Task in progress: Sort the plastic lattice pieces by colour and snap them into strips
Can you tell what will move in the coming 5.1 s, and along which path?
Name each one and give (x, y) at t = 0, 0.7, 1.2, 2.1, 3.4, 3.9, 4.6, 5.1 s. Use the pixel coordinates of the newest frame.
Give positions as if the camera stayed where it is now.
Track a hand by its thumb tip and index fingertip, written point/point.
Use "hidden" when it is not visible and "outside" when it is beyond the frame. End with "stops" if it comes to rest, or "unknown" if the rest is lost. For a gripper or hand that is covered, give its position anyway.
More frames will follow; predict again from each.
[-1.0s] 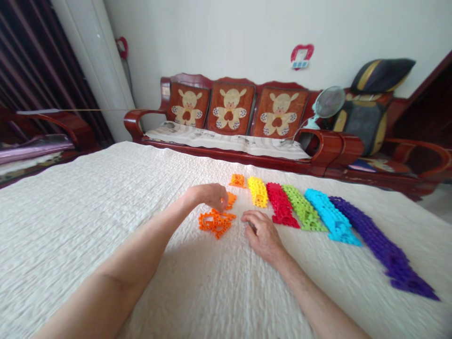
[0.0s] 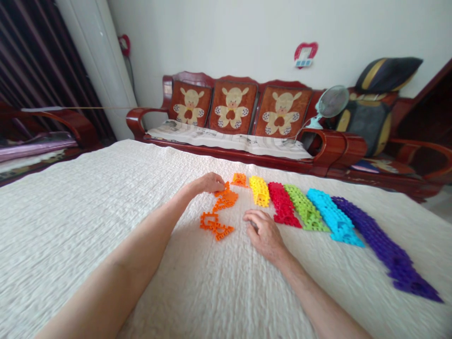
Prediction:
orange triangular lattice piece: (222, 191) (226, 195) (228, 194) (232, 179) (239, 181) (239, 180) hidden hidden
orange triangular lattice piece: (220, 204) (220, 204) (220, 204) (220, 204) (220, 204) (220, 204) (229, 207) (235, 194)
left hand: (222, 190)/(224, 189) (218, 192)/(226, 190) (224, 198)/(230, 195) (223, 184)/(227, 180) (233, 184)/(236, 179) (233, 183)/(235, 180) (224, 210)/(226, 207) (233, 198)/(231, 200)

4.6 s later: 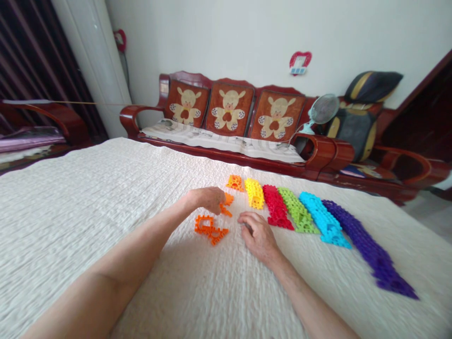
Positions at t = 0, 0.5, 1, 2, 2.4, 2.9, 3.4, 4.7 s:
orange triangular lattice piece: (225, 209) (231, 196) (231, 196) (230, 203) (218, 206) (222, 200) (220, 197) (235, 184)
left hand: (219, 212)/(221, 209) (228, 200)/(226, 201) (227, 201)/(224, 203) (224, 205)/(231, 204) (220, 199)/(220, 200) (220, 205)/(224, 205) (225, 189)/(225, 193) (229, 184)/(232, 184)

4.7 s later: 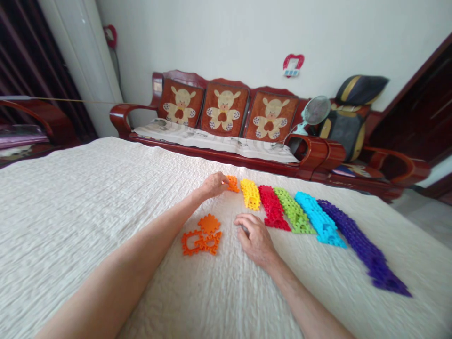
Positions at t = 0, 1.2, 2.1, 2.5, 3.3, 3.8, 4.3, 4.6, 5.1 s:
orange triangular lattice piece: (211, 243) (211, 243) (211, 243) (216, 229) (223, 209) (222, 209) (229, 193) (230, 190) (230, 187)
left hand: (225, 185)/(228, 185) (222, 182)/(224, 183) (208, 222)/(214, 213) (219, 253)/(223, 233) (223, 207)/(227, 204) (220, 216)/(224, 210) (223, 193)/(227, 194) (221, 192)/(226, 189) (221, 188)/(226, 185)

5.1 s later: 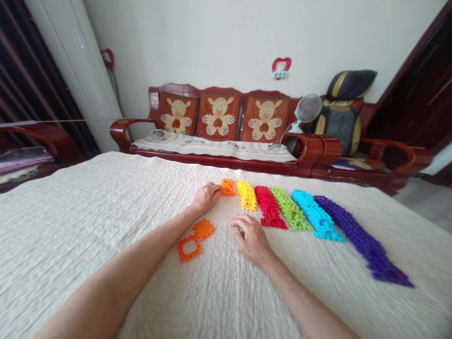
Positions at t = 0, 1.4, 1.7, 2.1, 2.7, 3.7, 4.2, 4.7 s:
solid orange square piece: (203, 229) (203, 229) (203, 229) (205, 228) (206, 217) (212, 209) (213, 205) (214, 209)
left hand: (217, 192)/(222, 189) (221, 193)/(223, 196) (220, 193)/(224, 197) (208, 233)/(208, 219) (212, 210)/(216, 213) (208, 214)/(220, 208) (215, 212)/(215, 205) (212, 214)/(217, 208)

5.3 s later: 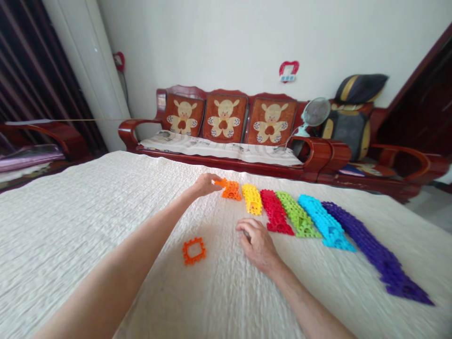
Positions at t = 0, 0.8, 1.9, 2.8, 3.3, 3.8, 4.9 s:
solid orange square piece: (221, 183) (229, 181) (232, 185) stops
orange open square frame piece: (194, 250) (194, 250) (194, 250) (194, 250) (198, 249) (216, 221) (215, 236)
left hand: (220, 188)/(221, 183) (230, 181)/(228, 180) (227, 184)/(232, 182) (222, 199)/(222, 202) (198, 257)/(208, 247) (218, 223)/(221, 221) (208, 241)/(222, 235)

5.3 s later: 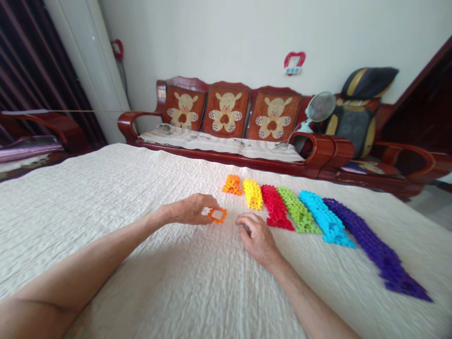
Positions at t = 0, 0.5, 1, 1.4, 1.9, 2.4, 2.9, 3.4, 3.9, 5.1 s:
orange open square frame piece: (217, 215) (231, 168) (232, 174) stops
left hand: (211, 218)/(221, 213) (231, 174)/(231, 169) (229, 175)/(233, 169) (210, 198)/(217, 192) (206, 230)/(214, 226) (203, 231)/(211, 231) (215, 201)/(220, 197) (231, 173)/(238, 170) (230, 172)/(237, 169) (187, 267)/(199, 254)
right hand: (244, 229)/(236, 225) (244, 229)/(236, 225) (244, 229)/(236, 226) (244, 230)/(236, 225) (245, 227)/(237, 224) (250, 250)/(241, 240) (251, 232)/(247, 236) (251, 233)/(247, 238) (250, 233)/(247, 239) (248, 244)/(242, 236)

